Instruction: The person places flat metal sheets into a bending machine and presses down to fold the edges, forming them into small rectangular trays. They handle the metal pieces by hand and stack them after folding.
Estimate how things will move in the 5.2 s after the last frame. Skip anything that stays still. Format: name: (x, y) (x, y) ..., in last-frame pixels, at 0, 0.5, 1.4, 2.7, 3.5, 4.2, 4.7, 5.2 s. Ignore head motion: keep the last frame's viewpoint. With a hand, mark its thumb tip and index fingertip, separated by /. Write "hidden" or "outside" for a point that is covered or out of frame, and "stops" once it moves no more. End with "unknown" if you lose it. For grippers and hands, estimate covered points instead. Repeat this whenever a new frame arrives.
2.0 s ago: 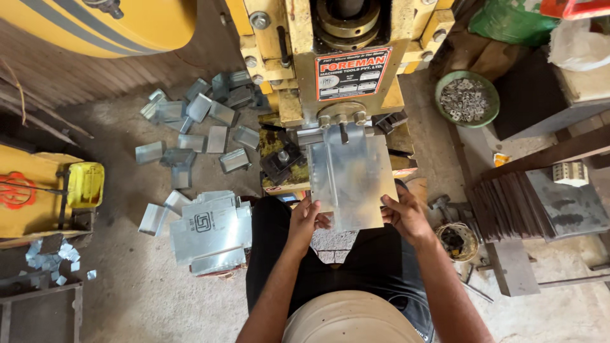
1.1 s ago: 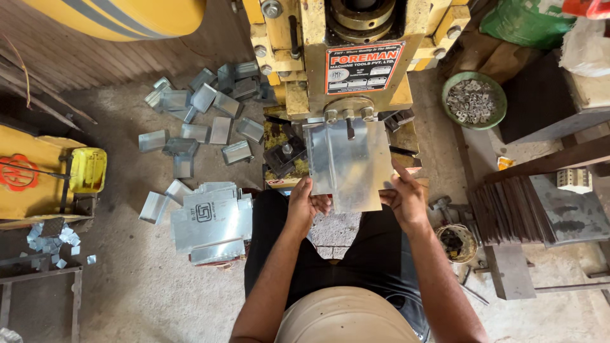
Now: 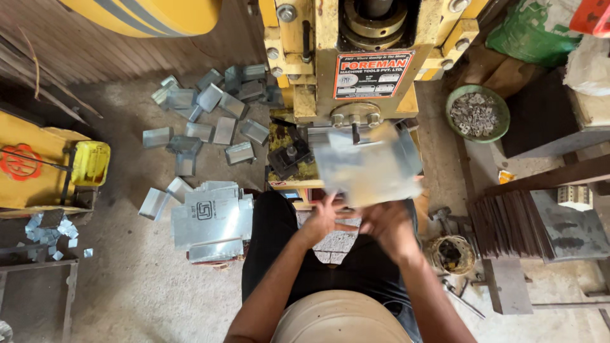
notched galvanized metal sheet: (368, 167) (349, 161) (363, 146) (349, 156) (364, 154) (361, 179) (353, 148) (352, 145)
left hand: (318, 200)/(340, 181) (315, 175)/(305, 169) (292, 179)/(318, 177) (317, 202)/(327, 194) (367, 174)/(369, 189) (309, 170)/(334, 193) (320, 174)/(323, 171) (323, 170)/(305, 155)
right hand: (403, 201)/(392, 195) (398, 185)/(397, 167) (435, 168)/(413, 158) (356, 186)/(354, 185) (405, 181)/(380, 181) (385, 182)/(393, 168) (370, 174)/(388, 157) (373, 170)/(391, 155)

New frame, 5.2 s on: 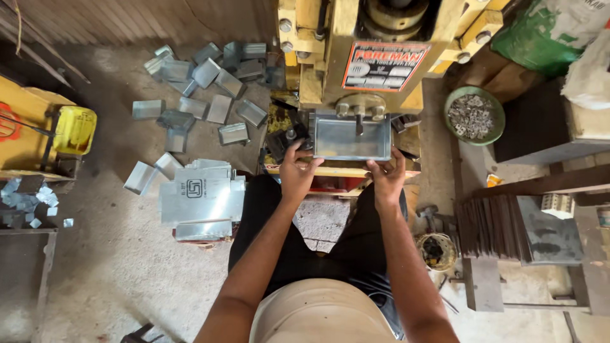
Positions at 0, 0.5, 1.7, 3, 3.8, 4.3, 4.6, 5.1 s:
notched galvanized metal sheet: (353, 137) (358, 133) (184, 82) (221, 118) stops
notched metal sheet with printed logo: (202, 196) (202, 196) (202, 196) (260, 205) (351, 165) (357, 158) (361, 146) (353, 160)
left hand: (323, 161)/(305, 143) (330, 169)/(312, 137) (232, 182)/(197, 156) (212, 185)/(218, 190) (316, 184)/(315, 179) (314, 172)/(318, 171) (295, 161)/(321, 167) (333, 202)/(347, 178)
right hand: (372, 164)/(391, 150) (380, 154)/(388, 141) (332, 212)/(320, 210) (341, 231)/(324, 218) (394, 183)/(395, 168) (407, 167)/(399, 156) (430, 158)/(400, 153) (373, 241)/(360, 231)

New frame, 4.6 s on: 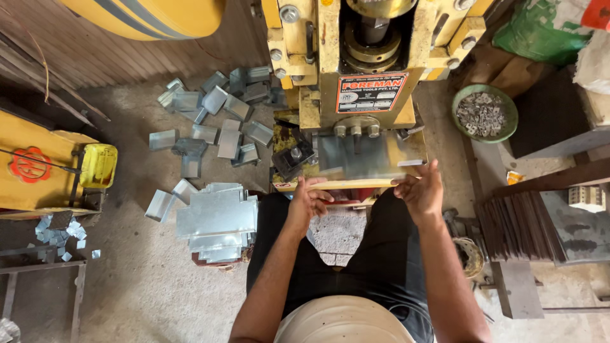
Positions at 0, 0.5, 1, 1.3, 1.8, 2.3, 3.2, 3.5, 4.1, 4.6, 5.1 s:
notched metal sheet with printed logo: (362, 154) (356, 170) (360, 179) (353, 166) (354, 160) (355, 158) (350, 158) (350, 156) (355, 147) (360, 189) (355, 162)
left hand: (298, 176)/(325, 179) (337, 214)/(351, 188) (331, 195)/(326, 185) (320, 201)/(320, 188) (306, 182)/(325, 182) (305, 182)/(338, 183) (318, 184)/(315, 177) (318, 203)/(327, 204) (364, 166)/(369, 187) (330, 196)/(334, 198) (333, 187)/(314, 161)
right hand: (433, 161)/(403, 158) (382, 249)/(368, 240) (398, 196)/(402, 175) (402, 186)/(402, 171) (414, 171)/(399, 167) (401, 152)/(388, 156) (356, 186)/(346, 193) (356, 186)/(351, 190) (386, 187)/(373, 189) (407, 167)/(382, 157) (377, 178)/(394, 166)

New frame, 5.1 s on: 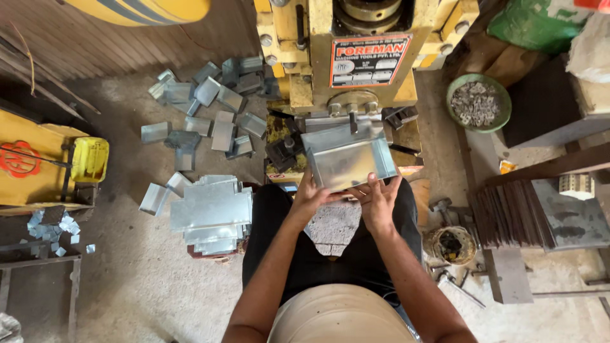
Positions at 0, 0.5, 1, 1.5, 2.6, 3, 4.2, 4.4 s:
notched metal sheet with printed logo: (350, 159) (346, 144) (352, 141) (353, 143) (188, 191) (180, 80) stops
notched galvanized metal sheet: (212, 208) (212, 208) (212, 208) (212, 208) (212, 208) (212, 208) (201, 197) (188, 190)
left hand: (327, 183)/(310, 158) (320, 167)/(318, 163) (325, 164)/(307, 158) (334, 177)/(315, 147) (203, 213)/(204, 209) (245, 205)/(224, 177) (232, 195)/(229, 186) (180, 202)/(177, 198)
right hand: (371, 175)/(389, 163) (364, 165)/(377, 144) (368, 161)/(383, 142) (372, 160)/(384, 142) (328, 228)/(318, 222) (334, 223)/(327, 218) (344, 219)/(337, 215) (349, 219)/(342, 214)

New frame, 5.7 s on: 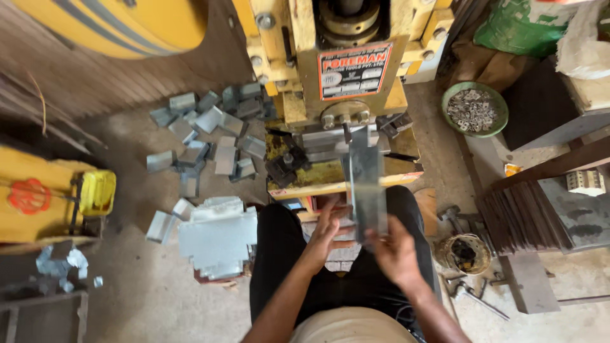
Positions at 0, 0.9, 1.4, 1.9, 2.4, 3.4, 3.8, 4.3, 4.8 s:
notched galvanized metal sheet: (366, 186) (350, 172) (348, 170) (346, 166) (357, 151) (362, 173) (356, 171) (348, 160) (355, 144)
left hand: (336, 222)/(332, 201) (314, 201)/(317, 198) (313, 197)/(318, 188) (301, 188)/(313, 185) (291, 184)/(316, 179) (337, 185)/(330, 176) (319, 201)/(319, 189) (307, 192)/(314, 185) (291, 183)/(314, 181)
right hand: (371, 232)/(372, 217) (391, 193)/(397, 174) (389, 181)/(391, 165) (401, 173)/(389, 165) (420, 165)/(394, 158) (428, 190)/(430, 176) (396, 192)/(397, 177) (400, 181)/(392, 168) (423, 170)/(397, 164)

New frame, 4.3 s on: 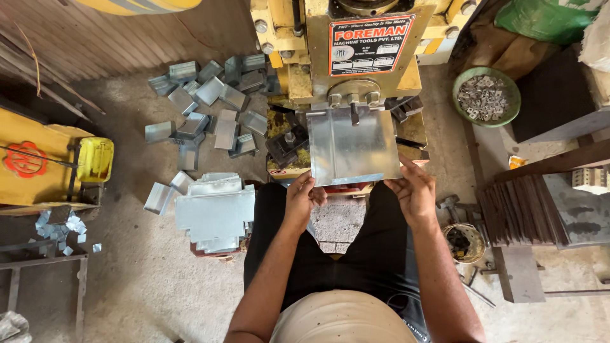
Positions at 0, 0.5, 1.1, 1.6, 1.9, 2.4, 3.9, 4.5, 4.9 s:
notched galvanized metal sheet: (353, 146) (361, 129) (373, 154) (348, 144) (350, 143) (353, 131) (355, 141) (353, 133) (352, 132)
left hand: (310, 177)/(317, 170) (294, 168)/(318, 167) (334, 185)/(339, 178) (315, 168)/(313, 160) (319, 180)/(328, 180) (345, 167)/(346, 163) (332, 166)/(330, 159) (322, 157)/(320, 153) (323, 158)/(311, 141)
right hand: (406, 169)/(399, 155) (430, 157)/(404, 150) (381, 181)/(377, 172) (356, 173)/(348, 174) (357, 172)/(350, 174) (375, 175)/(367, 172) (371, 163)/(389, 133) (375, 155)/(388, 133) (375, 155)/(389, 134)

